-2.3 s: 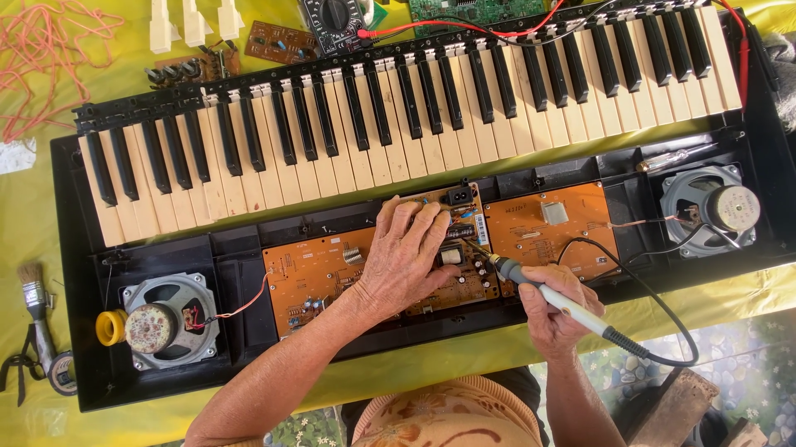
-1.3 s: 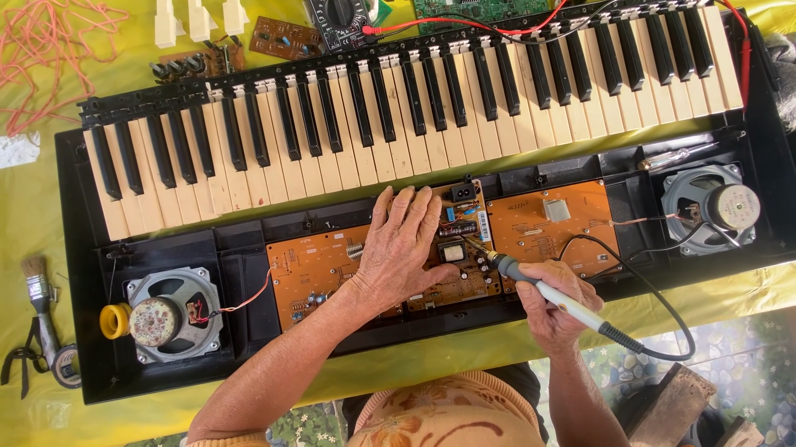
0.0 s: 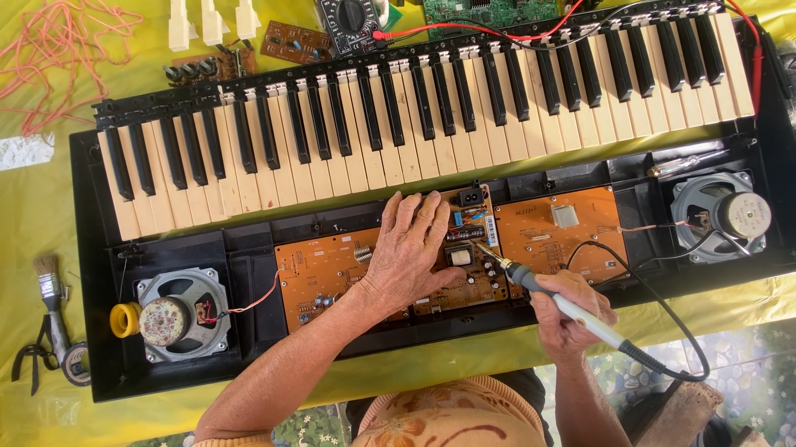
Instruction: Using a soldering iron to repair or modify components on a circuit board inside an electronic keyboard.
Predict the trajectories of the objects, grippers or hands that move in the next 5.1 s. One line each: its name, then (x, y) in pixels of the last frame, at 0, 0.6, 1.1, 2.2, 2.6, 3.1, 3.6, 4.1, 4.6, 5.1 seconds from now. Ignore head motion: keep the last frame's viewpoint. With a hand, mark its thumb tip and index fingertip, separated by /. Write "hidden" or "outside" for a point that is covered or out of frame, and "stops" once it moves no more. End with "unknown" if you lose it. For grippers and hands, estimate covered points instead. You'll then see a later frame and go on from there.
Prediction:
right hand: (539, 288)/(543, 281) (541, 288)/(546, 284) (543, 293)/(546, 288) (528, 295)/(532, 288) (532, 298)/(535, 287) (523, 294)/(532, 281) (525, 292)/(531, 280) (531, 294)/(537, 283) stops

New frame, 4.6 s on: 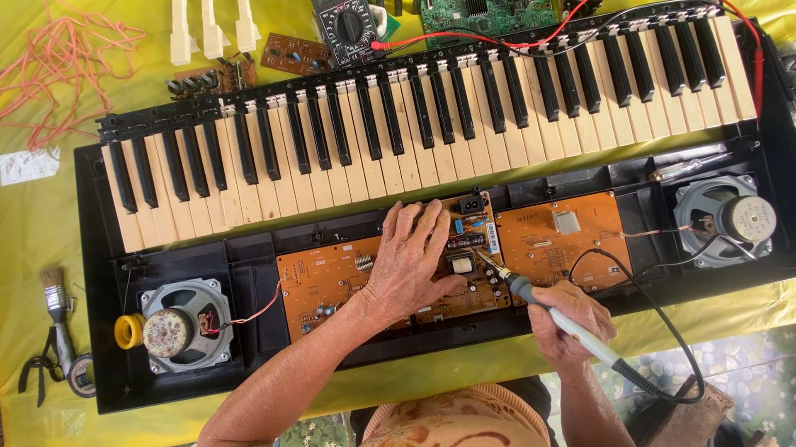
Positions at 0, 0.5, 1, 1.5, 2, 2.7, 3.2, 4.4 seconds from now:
white and grey soldering iron: (552, 312) (552, 311) (551, 310) (553, 309) (549, 313) (548, 312) (537, 322) (549, 329)
right hand: (534, 302)/(541, 290) (537, 300)/(542, 289) (533, 301)/(544, 288) (534, 298)/(540, 288) (533, 301)/(538, 293) (530, 299)/(537, 293) (515, 304)/(518, 299) (536, 313)/(533, 307)

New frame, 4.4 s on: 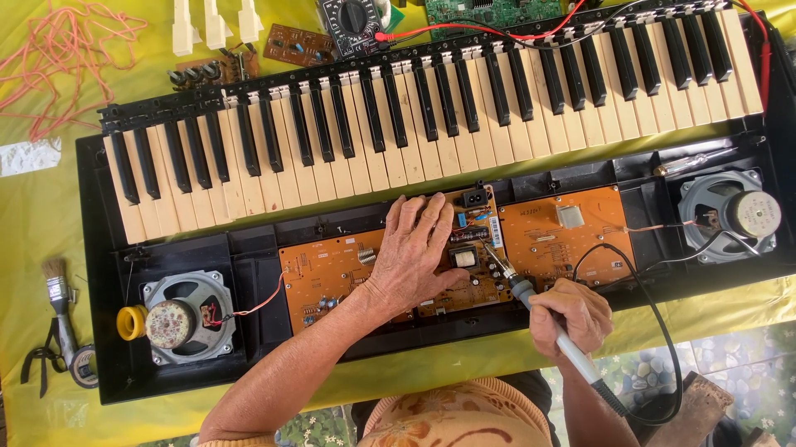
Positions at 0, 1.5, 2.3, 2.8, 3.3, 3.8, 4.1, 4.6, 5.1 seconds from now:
white and grey soldering iron: (551, 324) (543, 317) (549, 316) (551, 314) (550, 316) (550, 314) (549, 312) (532, 306) (546, 284)
right hand: (539, 307)/(535, 302) (513, 316)/(509, 281) (512, 290)/(520, 287) (511, 288)/(522, 283) (512, 290)/(522, 284) (512, 290)/(524, 282) (509, 285)/(522, 279) (511, 287)/(523, 283) (519, 267)/(531, 262)

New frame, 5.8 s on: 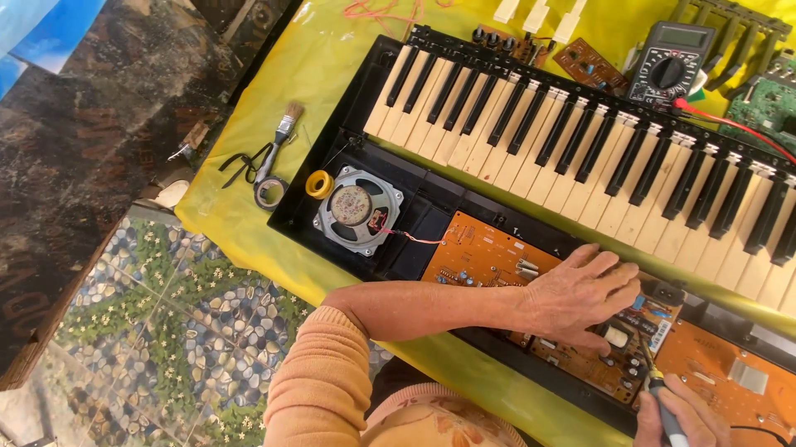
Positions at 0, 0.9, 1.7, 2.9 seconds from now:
white and grey soldering iron: (675, 432) outside (712, 444) outside
left hand: (609, 351)/(630, 282) (598, 348)/(640, 283) (595, 348)/(637, 286) (619, 382)/(675, 337)
right hand: (646, 388)/(670, 389) (662, 387)/(672, 392) (685, 391)/(696, 392) outside

